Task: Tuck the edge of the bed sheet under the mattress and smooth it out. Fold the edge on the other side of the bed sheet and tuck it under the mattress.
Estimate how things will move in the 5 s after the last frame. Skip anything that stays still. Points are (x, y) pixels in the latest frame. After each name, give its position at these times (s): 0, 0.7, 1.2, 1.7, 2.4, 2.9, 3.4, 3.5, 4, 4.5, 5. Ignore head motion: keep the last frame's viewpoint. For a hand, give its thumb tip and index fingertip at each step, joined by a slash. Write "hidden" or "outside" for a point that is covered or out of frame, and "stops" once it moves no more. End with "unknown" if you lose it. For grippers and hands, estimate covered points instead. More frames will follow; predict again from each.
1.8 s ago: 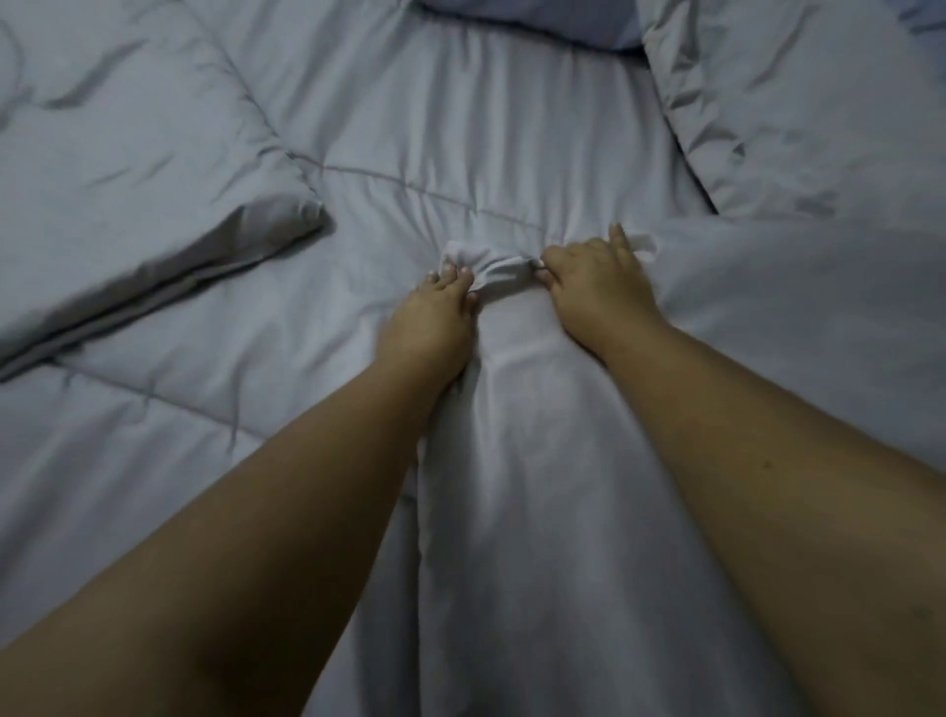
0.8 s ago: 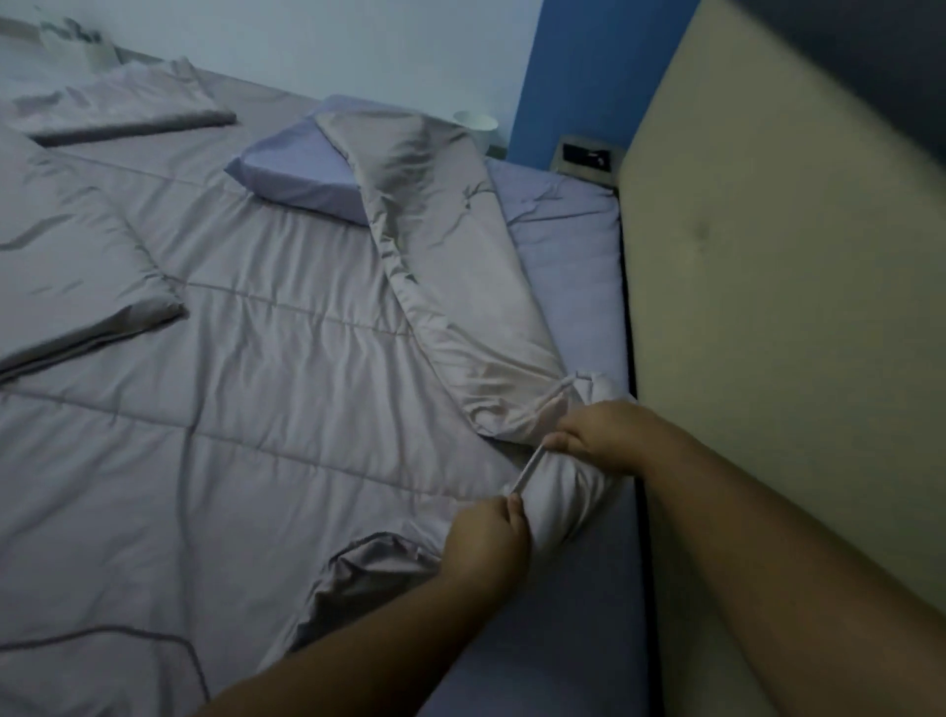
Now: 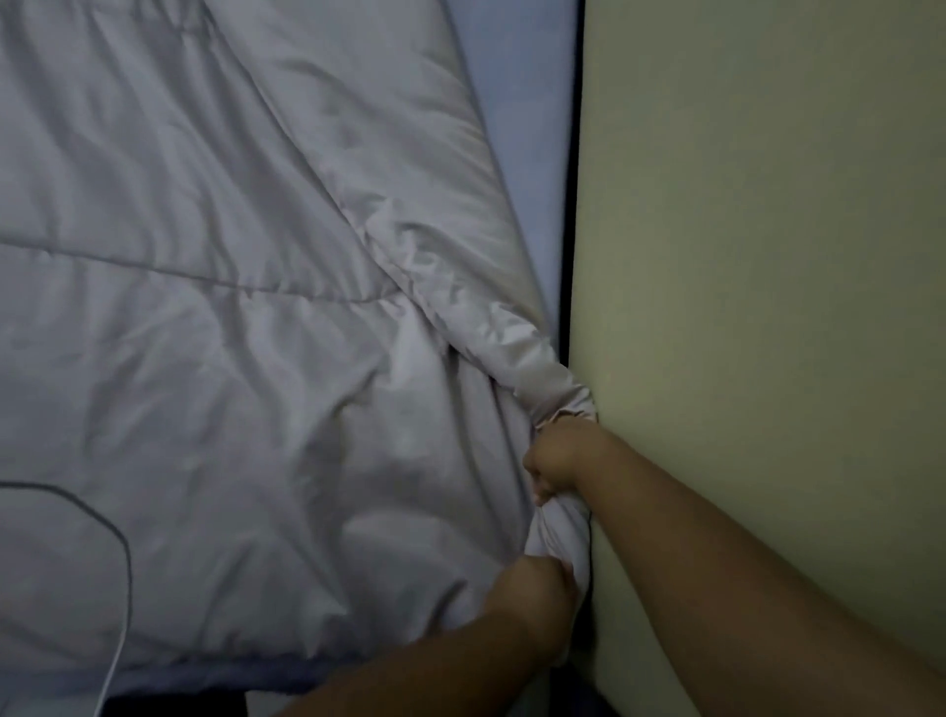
grey quilted comforter: (251, 266) (283, 275) (204, 199) (266, 217) (294, 225) (302, 271) (251, 257) (231, 222) (90, 66) stops
left hand: (566, 565)/(562, 574) (555, 626)/(533, 603) (498, 397)/(488, 402) (445, 300)/(434, 262) (448, 305)/(436, 263) (421, 444)/(414, 391) (399, 475)/(395, 425) (390, 465)/(389, 424) (130, 353)/(115, 258) outside unknown
right hand: (531, 498)/(539, 472) (524, 499)/(522, 474) (469, 357)/(466, 357) (557, 228)/(570, 203) (497, 332)/(511, 319) (506, 441)/(529, 426) (491, 490)/(526, 482) (484, 484)/(525, 474) (369, 376)/(432, 325) outside unknown

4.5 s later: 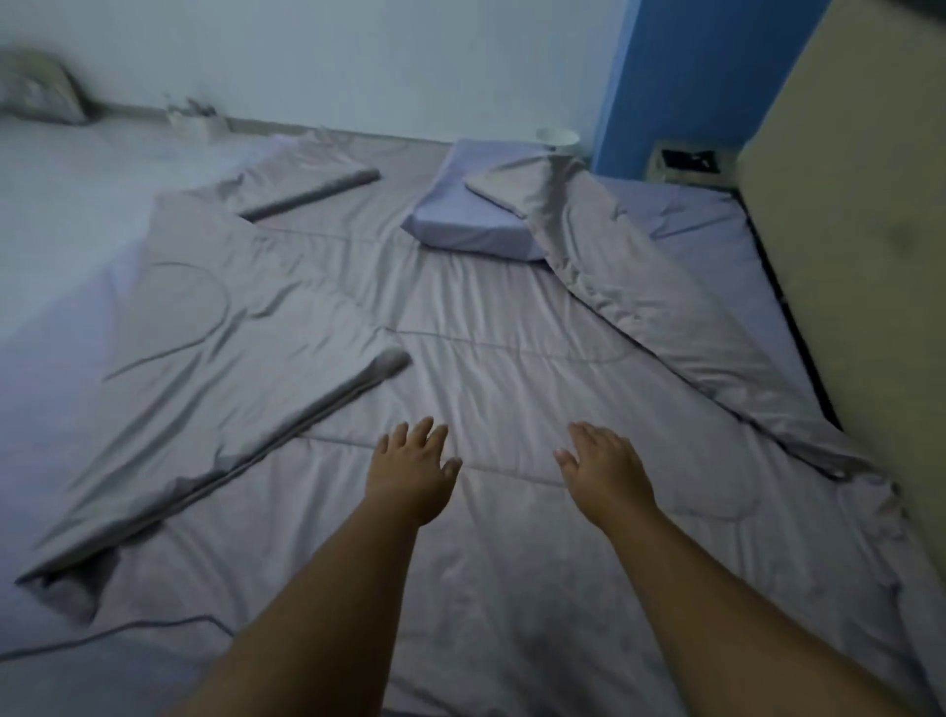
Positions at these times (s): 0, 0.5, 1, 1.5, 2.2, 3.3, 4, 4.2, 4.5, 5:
grey quilted comforter: (473, 370) (473, 370) (473, 370) (473, 370) (473, 370) (473, 370) (466, 406) (466, 404) (453, 390) (372, 339)
left hand: (457, 452)/(442, 416) (256, 418)/(257, 416) (117, 390)/(136, 385) outside/(27, 361) outside (187, 290)/(219, 281) (330, 335)/(351, 328) (328, 330)/(343, 331) (298, 334)/(306, 336) (156, 300)/(177, 309)
right hand: (560, 447)/(573, 421) (304, 408)/(325, 407) (178, 382)/(206, 384) (61, 366)/(94, 372) outside (183, 310)/(205, 320) (337, 361)/(356, 357) (336, 359)/(354, 367) (295, 363)/(290, 382) (151, 340)/(142, 358)

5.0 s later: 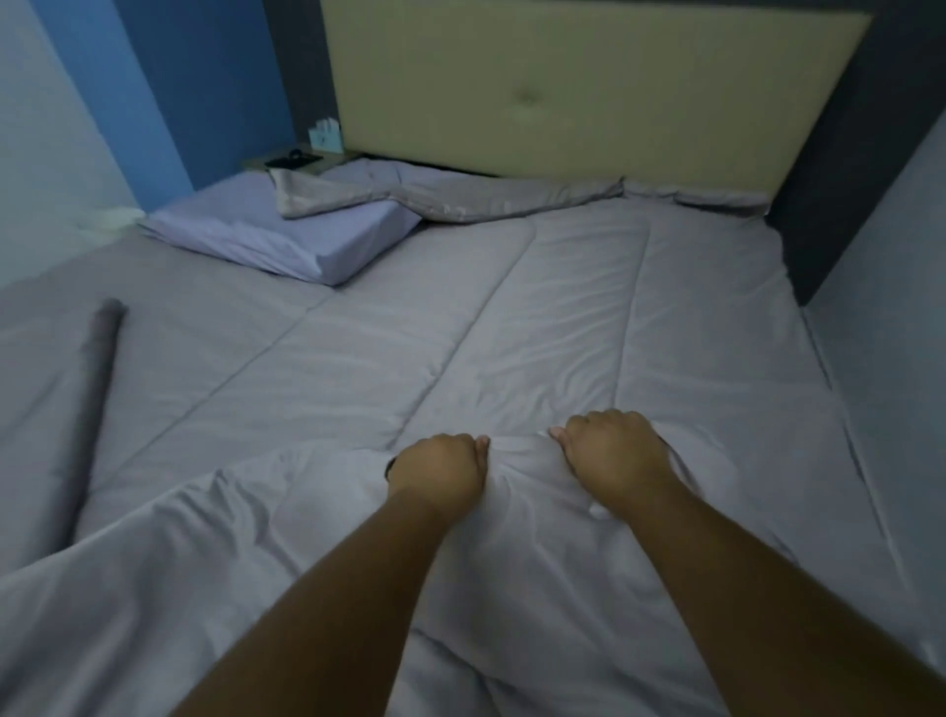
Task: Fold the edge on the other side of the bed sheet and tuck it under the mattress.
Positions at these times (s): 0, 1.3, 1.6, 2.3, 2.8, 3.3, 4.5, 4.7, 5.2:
grey quilted comforter: (443, 370) (469, 674) (460, 599) (482, 676) (471, 650) (463, 648) (455, 407) stops
left hand: (483, 433)/(462, 451) outside outside outside outside outside (126, 654)/(139, 588) (85, 556)/(97, 508) (39, 367)/(50, 345)
right hand: (563, 440)/(591, 458) outside outside outside outside outside (130, 665)/(210, 588) (100, 553)/(175, 510) (62, 360)/(97, 343)

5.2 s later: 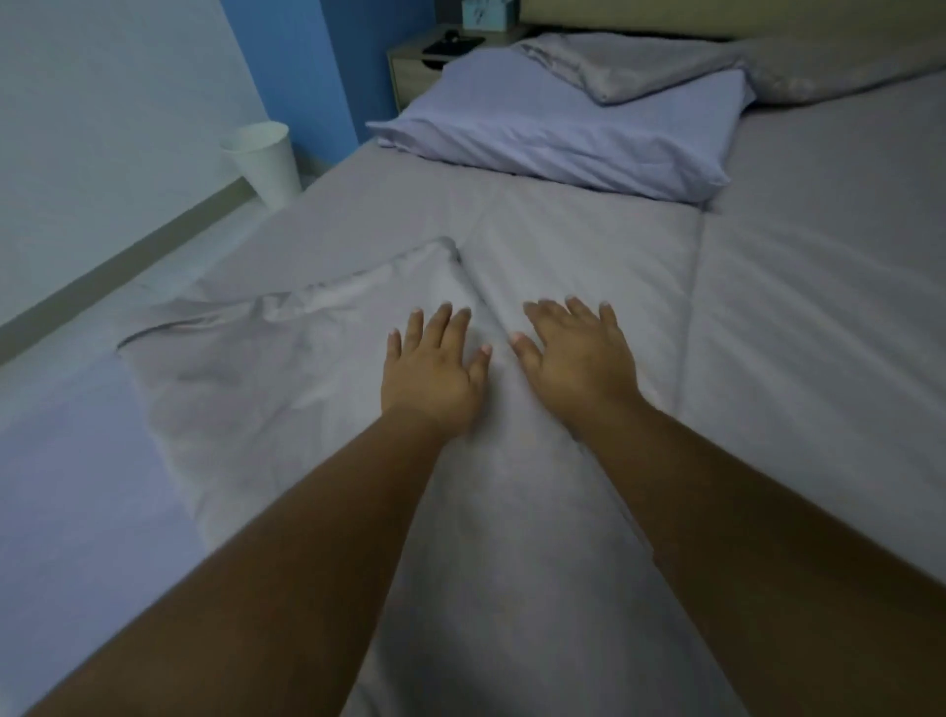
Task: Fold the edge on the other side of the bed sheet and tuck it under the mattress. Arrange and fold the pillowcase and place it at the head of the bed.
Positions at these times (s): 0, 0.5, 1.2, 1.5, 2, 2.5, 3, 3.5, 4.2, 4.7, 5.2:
grey quilted comforter: (695, 355) (492, 330) (276, 421) (78, 483) (36, 464) (42, 398) (169, 314) (289, 239) (339, 231) (340, 221) (375, 218)
left hand: (484, 344)/(462, 306) (394, 318)/(394, 290) (138, 396)/(164, 372) outside outside outside (106, 318)/(123, 352) (225, 239)/(232, 271) (307, 193)/(313, 218) (303, 193)/(310, 210) (364, 152)/(370, 170)
right hand: (518, 333)/(530, 302) (447, 342)/(459, 313) (191, 454)/(216, 422) outside (18, 506)/(55, 468) (97, 422)/(134, 388) (190, 333)/(220, 311) (271, 263)/(296, 249) (315, 218)/(343, 207) (308, 223)/(337, 213) (361, 181)/(389, 176)

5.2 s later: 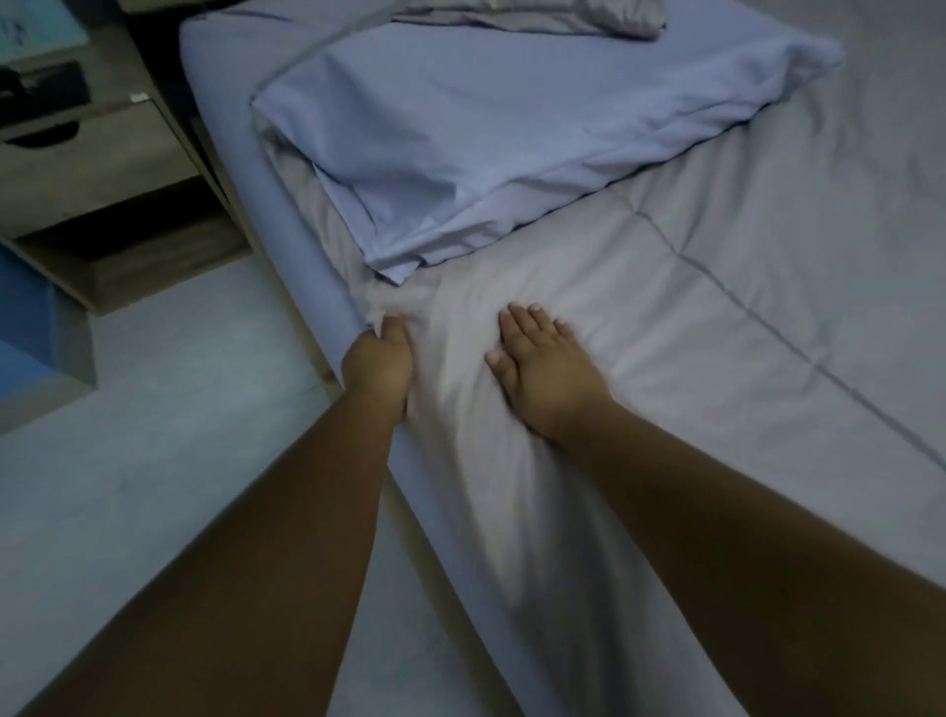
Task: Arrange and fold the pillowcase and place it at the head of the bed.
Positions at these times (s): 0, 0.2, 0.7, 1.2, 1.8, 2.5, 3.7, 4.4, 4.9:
grey quilted comforter: (754, 355) (694, 322) (827, 90) (827, 90) outside outside outside outside outside
left hand: (387, 310)/(375, 333) (360, 342)/(362, 363) (339, 129)/(335, 156) outside outside/(583, 1) outside (199, 11)/(196, 7) (192, 31)/(193, 49) (177, 31)/(160, 35)
right hand: (494, 348)/(503, 305) (463, 327)/(479, 295) (557, 141)/(568, 146) outside outside outside (263, 25)/(288, 34) (262, 26)/(287, 30) (259, 30)/(284, 38)

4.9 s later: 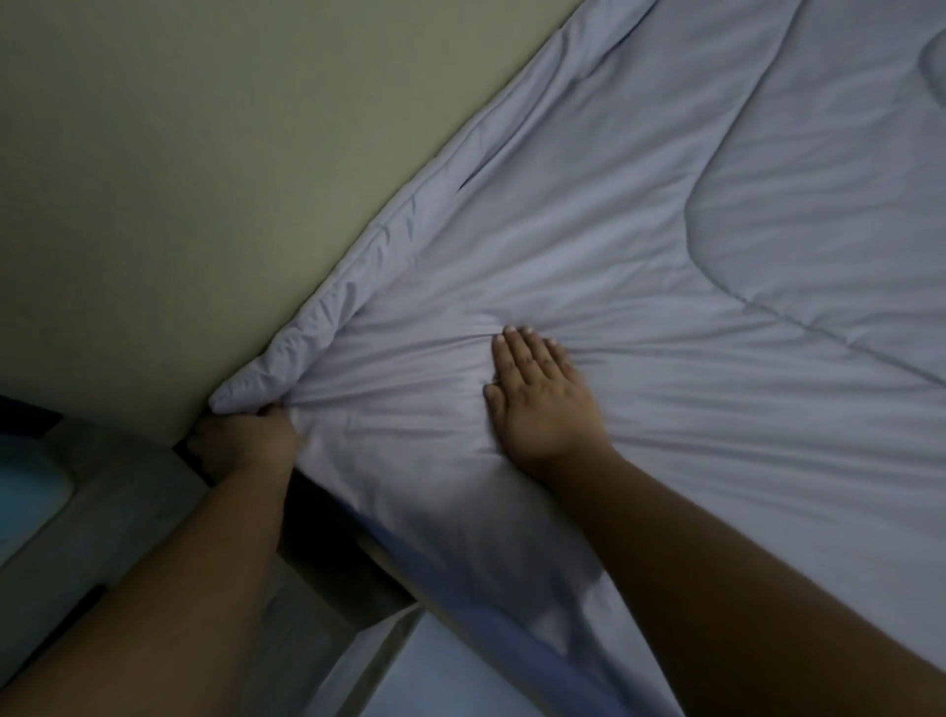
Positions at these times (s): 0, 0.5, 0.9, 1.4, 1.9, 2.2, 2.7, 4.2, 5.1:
left hand: (266, 408)/(224, 419) (621, 279)/(569, 202) outside outside outside outside outside outside outside
right hand: (491, 387)/(507, 357) (771, 304)/(776, 235) outside outside outside outside outside outside outside

